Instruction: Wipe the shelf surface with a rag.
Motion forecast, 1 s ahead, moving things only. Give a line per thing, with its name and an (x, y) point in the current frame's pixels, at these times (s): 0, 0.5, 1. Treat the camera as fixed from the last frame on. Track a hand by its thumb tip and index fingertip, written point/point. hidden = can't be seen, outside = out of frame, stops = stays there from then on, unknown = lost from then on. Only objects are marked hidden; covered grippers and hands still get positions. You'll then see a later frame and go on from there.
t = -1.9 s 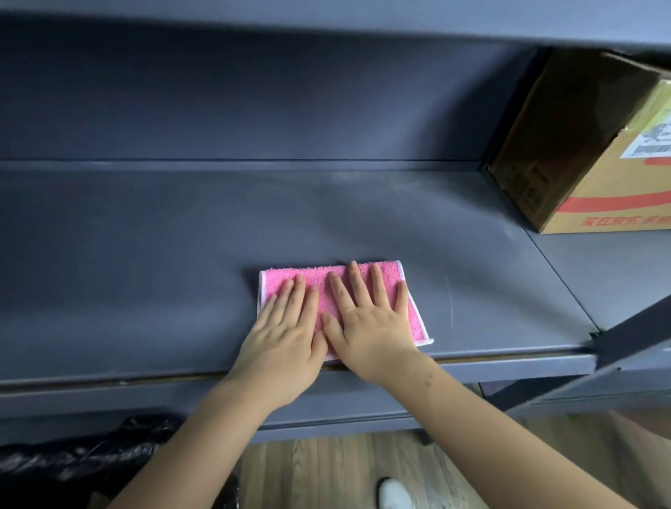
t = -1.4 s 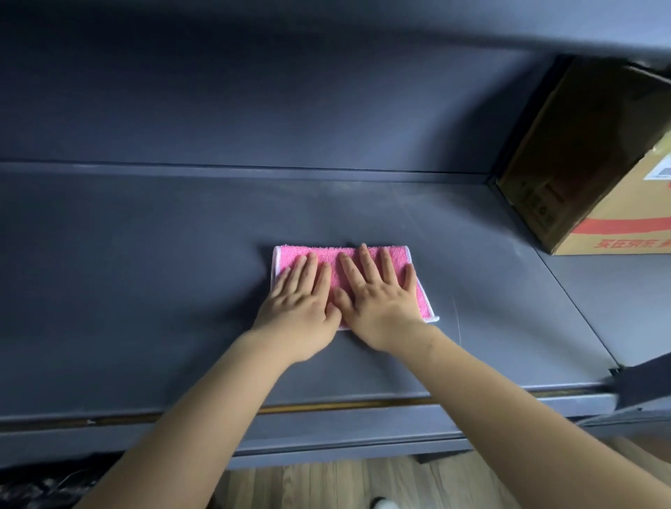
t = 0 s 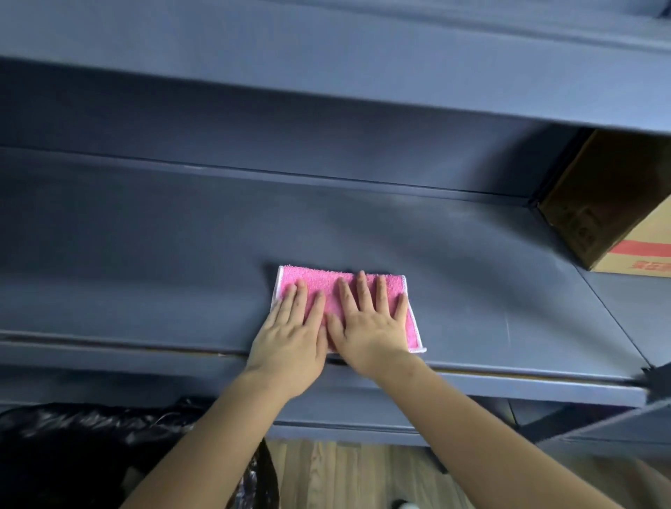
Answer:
pink rag with white trim: (343, 310) (308, 315) (319, 249)
left hand: (325, 318)/(319, 277) (285, 321)/(285, 284) (302, 254)/(300, 228)
right hand: (330, 308)/(343, 273) (296, 315)/(309, 279) (307, 248)/(319, 224)

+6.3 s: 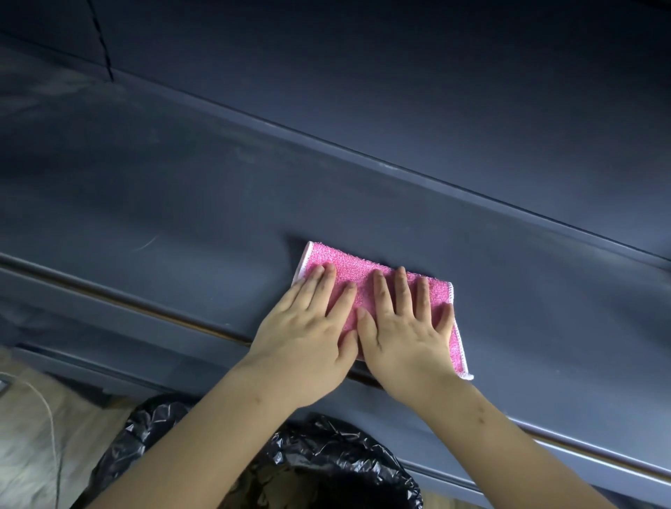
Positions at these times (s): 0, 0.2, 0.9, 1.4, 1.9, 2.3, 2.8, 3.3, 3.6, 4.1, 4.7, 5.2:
pink rag with white trim: (375, 311) (354, 306) (358, 210) (352, 215) (312, 258) (293, 272) (289, 269) (290, 269) (272, 272) (277, 217) (288, 190) (210, 219)
left hand: (347, 338)/(335, 316) (331, 320)/(324, 280) (343, 208)/(339, 182) (334, 216)/(331, 189) (284, 262)/(291, 222) (262, 276)/(271, 233) (259, 272)/(262, 231) (263, 273)/(265, 230) (241, 273)/(251, 226) (252, 217)/(264, 185) (263, 187)/(270, 167) (174, 221)/(187, 183)

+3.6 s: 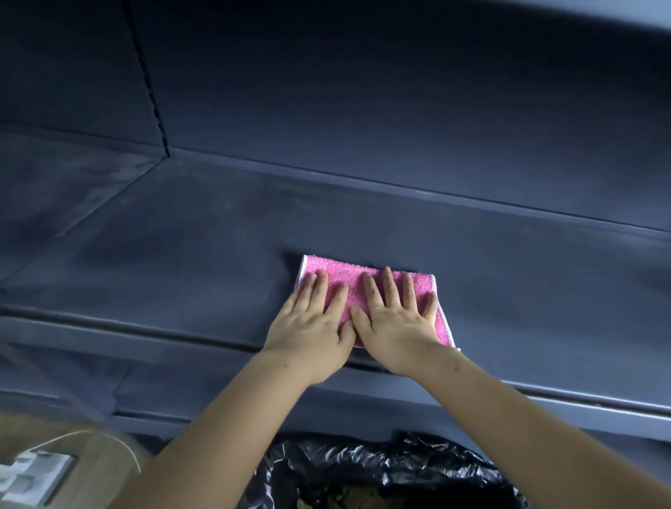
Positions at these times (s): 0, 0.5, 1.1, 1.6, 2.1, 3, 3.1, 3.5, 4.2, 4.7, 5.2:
pink rag with white trim: (370, 305) (353, 256) (351, 230) (303, 268) (184, 275) (223, 212) (225, 210) (230, 205) (231, 217) (249, 263) (308, 285)
left hand: (350, 311)/(343, 269) (337, 260)/(336, 230) (334, 232)/(331, 212) (278, 275)/(276, 240) (151, 282)/(155, 243) (205, 215)/(205, 194) (205, 213)/(207, 193) (209, 207)/(213, 189) (216, 222)/(215, 207) (221, 261)/(227, 242) (281, 267)/(289, 254)
right hand: (355, 304)/(367, 269) (343, 254)/(354, 230) (340, 229)/(351, 209) (289, 267)/(306, 238) (167, 273)/(194, 240) (210, 210)/(233, 191) (211, 208)/(236, 190) (215, 208)/(238, 186) (224, 215)/(242, 201) (243, 265)/(255, 246) (290, 278)/(315, 265)

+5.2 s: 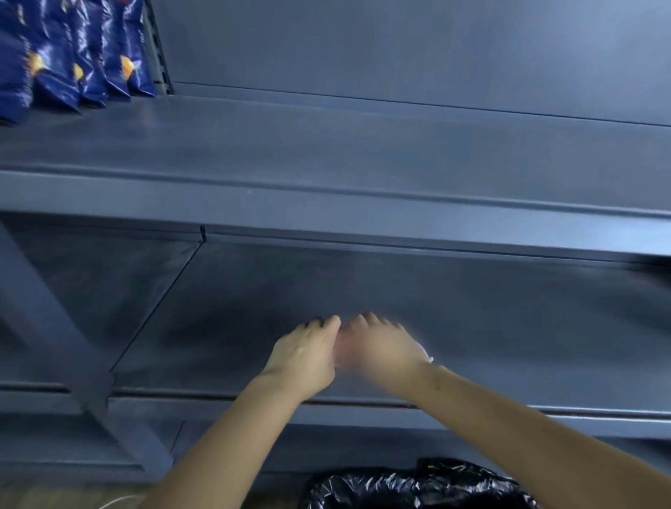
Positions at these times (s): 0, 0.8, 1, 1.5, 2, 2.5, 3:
pink rag with white trim: (349, 348) (491, 300) (640, 248) outside outside (644, 185) (630, 180)
left hand: (330, 338)/(333, 327) (475, 276)/(467, 274) (622, 218)/(630, 213) outside outside/(650, 97) (625, 173)/(573, 177) (619, 166)/(565, 168)
right hand: (337, 345)/(349, 331) (477, 270)/(502, 280) (625, 204)/(656, 229) outside outside/(670, 116) (652, 170)/(620, 171) (635, 166)/(602, 166)

